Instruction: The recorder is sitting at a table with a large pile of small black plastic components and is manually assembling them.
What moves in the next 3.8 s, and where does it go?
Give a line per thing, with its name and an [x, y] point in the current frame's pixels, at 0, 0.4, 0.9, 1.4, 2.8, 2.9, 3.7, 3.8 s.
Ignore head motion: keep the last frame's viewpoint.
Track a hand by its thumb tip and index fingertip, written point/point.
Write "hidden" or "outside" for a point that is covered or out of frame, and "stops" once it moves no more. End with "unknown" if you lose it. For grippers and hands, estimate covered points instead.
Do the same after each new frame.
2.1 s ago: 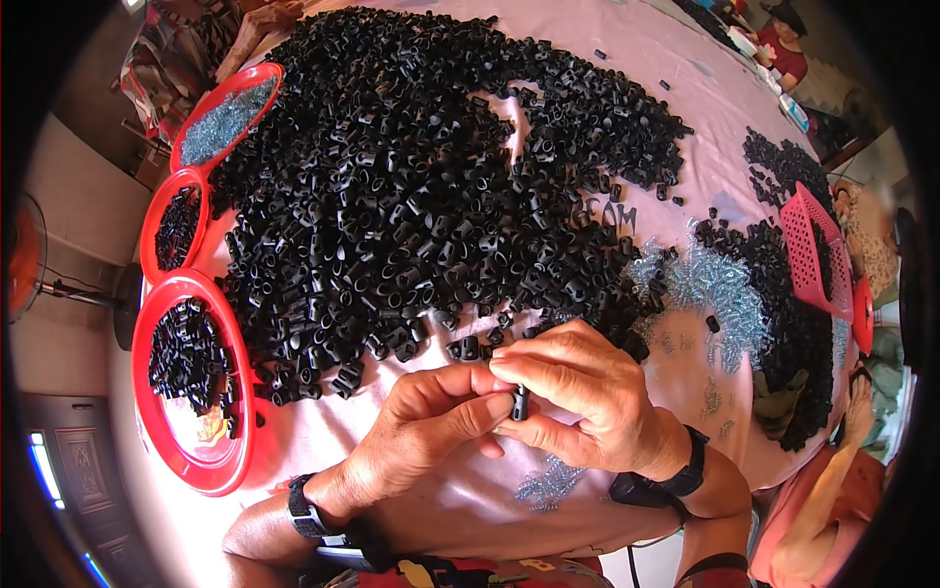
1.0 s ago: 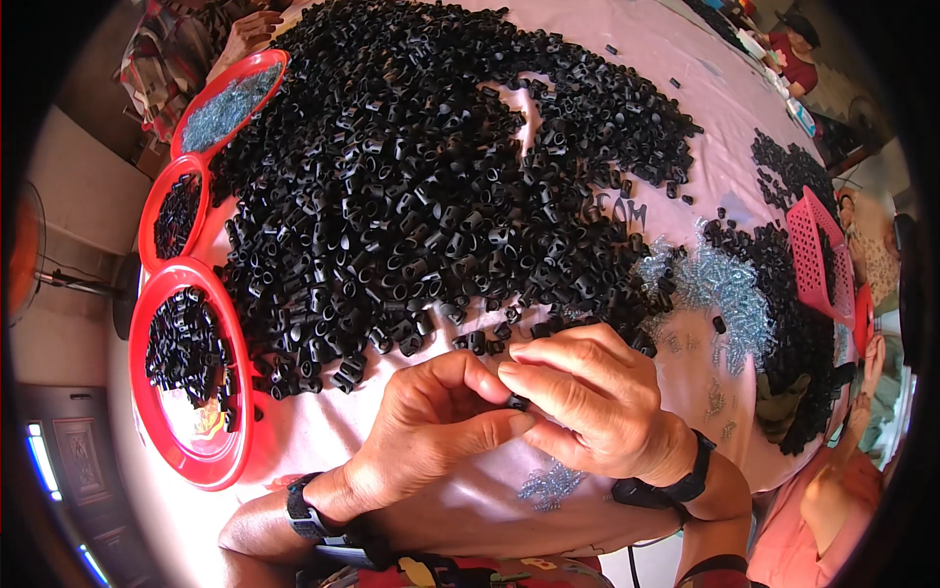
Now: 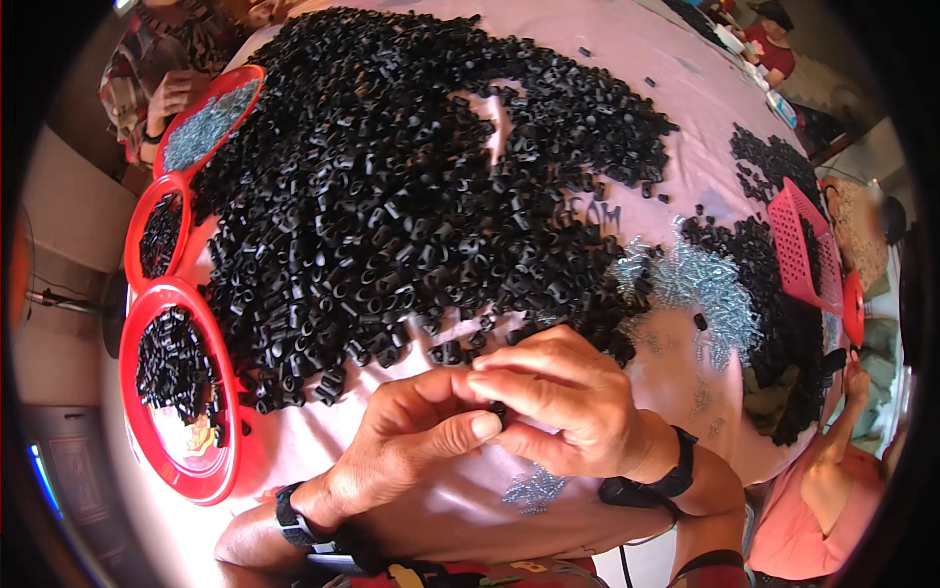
black plastic cord lock: [498, 410] [347, 384] [211, 343] hidden hidden hidden hidden hidden
black plastic cord lock housing: hidden hidden hidden hidden [463, 340] [452, 337] [489, 389] [492, 391]
left hand: [484, 423]/[503, 396] [485, 421]/[501, 402] [196, 345]/[209, 326] [231, 398]/[219, 355] [445, 406]/[475, 355] [446, 386]/[467, 345] [480, 409]/[482, 373] [484, 409]/[490, 376]
right hand: [492, 428]/[475, 372] [482, 426]/[472, 374] [542, 332]/[545, 306] [564, 333]/[569, 328] [544, 361]/[544, 349] [541, 363]/[544, 352] [533, 397]/[527, 377] [526, 406]/[519, 387]

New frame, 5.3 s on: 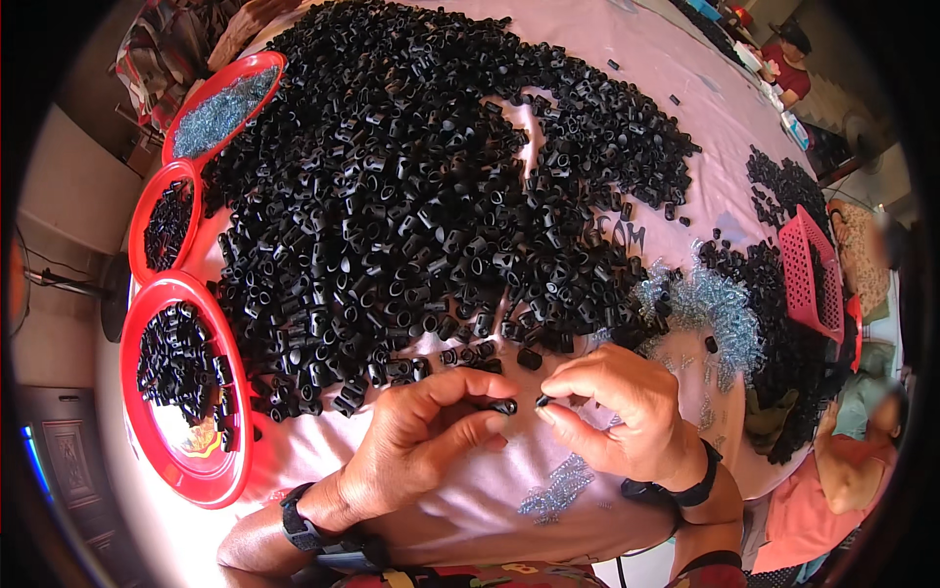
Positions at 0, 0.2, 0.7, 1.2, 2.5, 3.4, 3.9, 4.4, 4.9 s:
black plastic cord lock housing: [502, 406] [516, 417] [514, 419] [513, 415] [519, 423] [516, 407] [519, 411] [523, 414] [527, 418]
small black plastic plunger: [542, 400] [537, 413] [528, 420] [530, 412] [526, 420] hidden hidden hidden hidden
left hand: [498, 421]/[508, 391] [510, 434]/[519, 406] [510, 435]/[515, 407] [511, 428]/[517, 395] [509, 438]/[513, 416] [510, 430]/[504, 407] [510, 412]/[519, 399] [516, 420]/[524, 414] [522, 429]/[536, 422]
right hand: [548, 407]/[551, 389] [542, 419]/[544, 399] [542, 422]/[522, 400] [546, 416]/[538, 398] [538, 425]/[539, 414] [535, 414]/[533, 396] [531, 423]/[520, 387] [514, 433]/[513, 376] [523, 431]/[519, 383]

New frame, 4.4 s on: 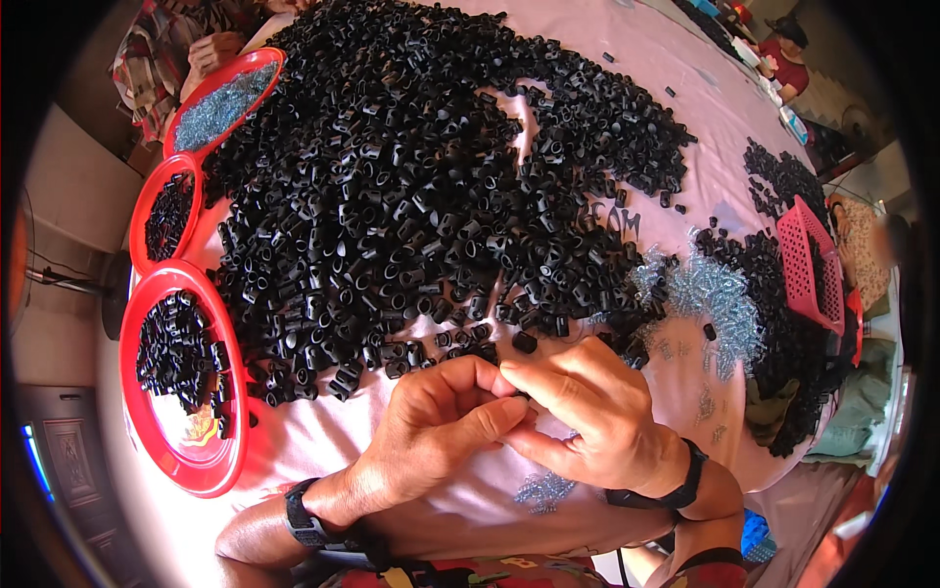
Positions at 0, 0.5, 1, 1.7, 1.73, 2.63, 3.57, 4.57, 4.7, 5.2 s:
black plastic cord lock housing: hidden hidden hidden hidden hidden hidden hidden hidden [424, 382] [404, 376]
left hand: [512, 404]/[520, 398] [518, 413]/[533, 408] [517, 412]/[533, 422] [510, 404]/[538, 408] [510, 405]/[538, 406] [509, 394]/[524, 408] [299, 341]/[334, 352] [430, 391]/[443, 362] [431, 393]/[438, 373] [414, 393]/[413, 362]
right hand: [510, 419]/[508, 358] [519, 417]/[514, 365] [510, 430]/[519, 375] [514, 425]/[521, 370] [513, 426]/[519, 370] [516, 420]/[518, 369] [546, 377]/[552, 356] [595, 362]/[613, 364] [592, 365]/[608, 363] [592, 365]/[587, 352]

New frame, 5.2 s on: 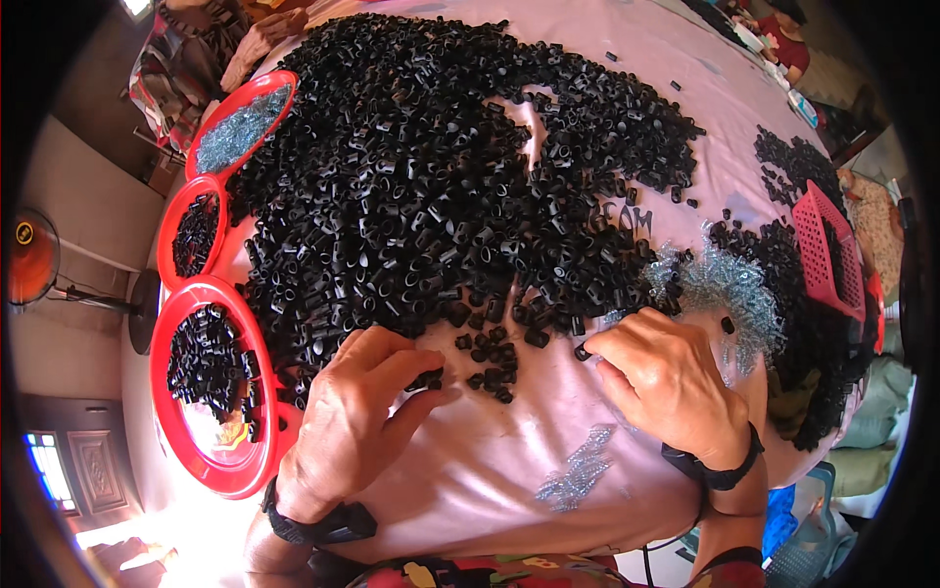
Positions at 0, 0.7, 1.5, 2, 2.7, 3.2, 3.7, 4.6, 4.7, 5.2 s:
black plastic cord lock housing: [426, 379] [442, 383] [524, 410] [524, 411] [474, 362] [509, 392] [522, 400] [522, 407] stops
small black plastic plunger: hidden hidden hidden hidden [511, 405] [547, 391] [533, 398] [534, 405] stops
small metal spring: hidden [564, 389] [536, 412] [532, 406] hidden hidden hidden hidden hidden hidden
left hand: [436, 395]/[434, 365] [444, 392]/[456, 363] [510, 405]/[525, 391] [506, 407]/[531, 405] [446, 359]/[473, 343] [496, 399]/[514, 376] [510, 411]/[522, 389] [520, 421]/[521, 395] [519, 423]/[522, 398] [519, 432]/[516, 410]
right hand: [609, 364]/[603, 351] [579, 384]/[584, 383] [554, 424]/[545, 408] [556, 419]/[540, 395] [543, 410]/[518, 392] [546, 404]/[539, 386] [546, 403]/[531, 379] [548, 406]/[543, 393] [548, 406]/[543, 393] [548, 420]/[544, 408]

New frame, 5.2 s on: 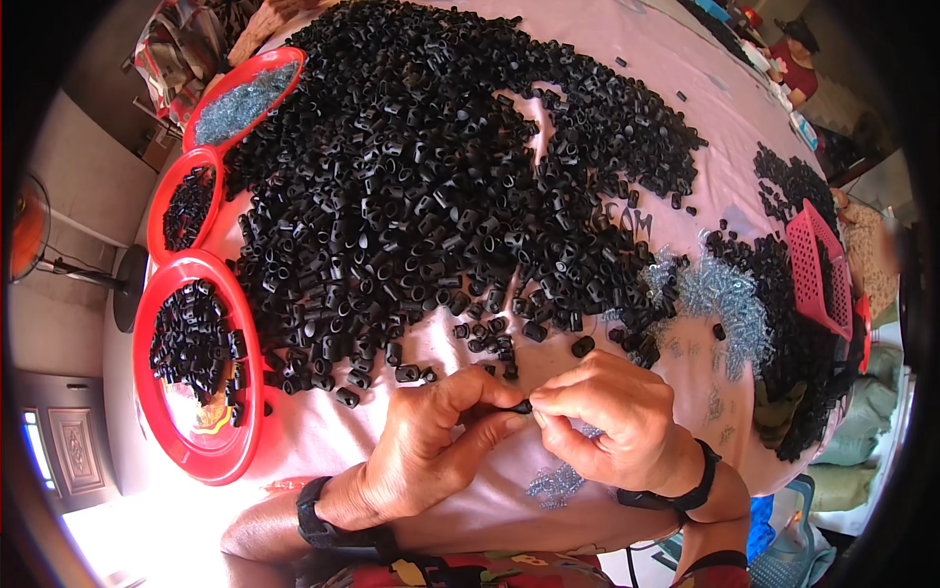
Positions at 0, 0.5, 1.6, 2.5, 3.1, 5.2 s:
left hand: [512, 426]/[509, 403] [515, 412]/[508, 387] [523, 410]/[541, 395] [520, 409]/[545, 410] [516, 411]/[547, 409] [551, 461]/[584, 430]
right hand: [542, 414]/[541, 402] [538, 398]/[535, 384] [514, 429]/[520, 365] [522, 420]/[528, 370] [523, 426]/[525, 368] unknown

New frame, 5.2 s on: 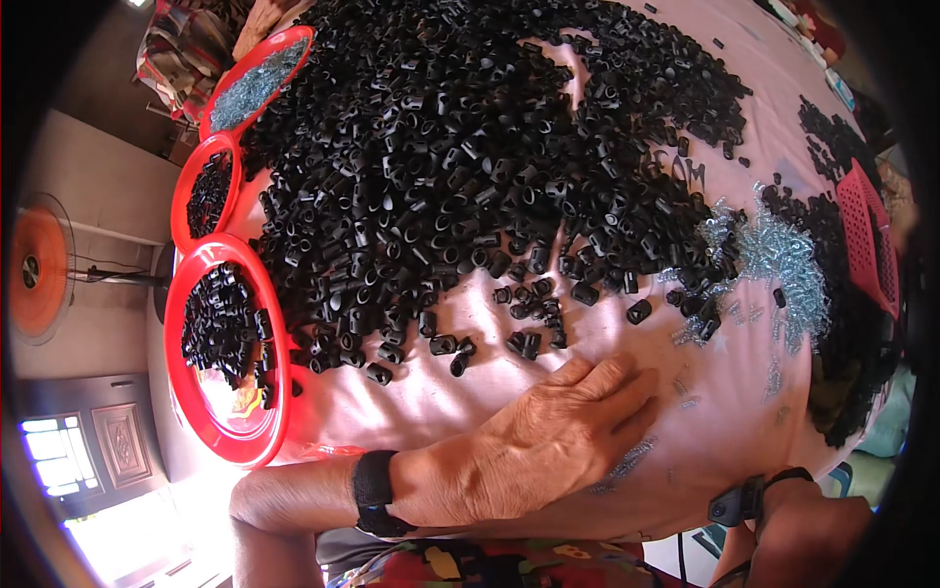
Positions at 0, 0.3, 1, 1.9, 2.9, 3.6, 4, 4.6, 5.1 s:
small metal spring: hidden hidden [603, 377] [583, 366] [588, 366] [611, 375] [618, 370] [606, 375] [601, 373]
black plastic cord lock housing: hidden hidden hidden hidden hidden hidden hidden [452, 343] [477, 331]
left hand: [604, 442]/[642, 408] [606, 439]/[631, 412] [593, 390]/[587, 363] [625, 509]/[679, 457] outside/[621, 575] unknown

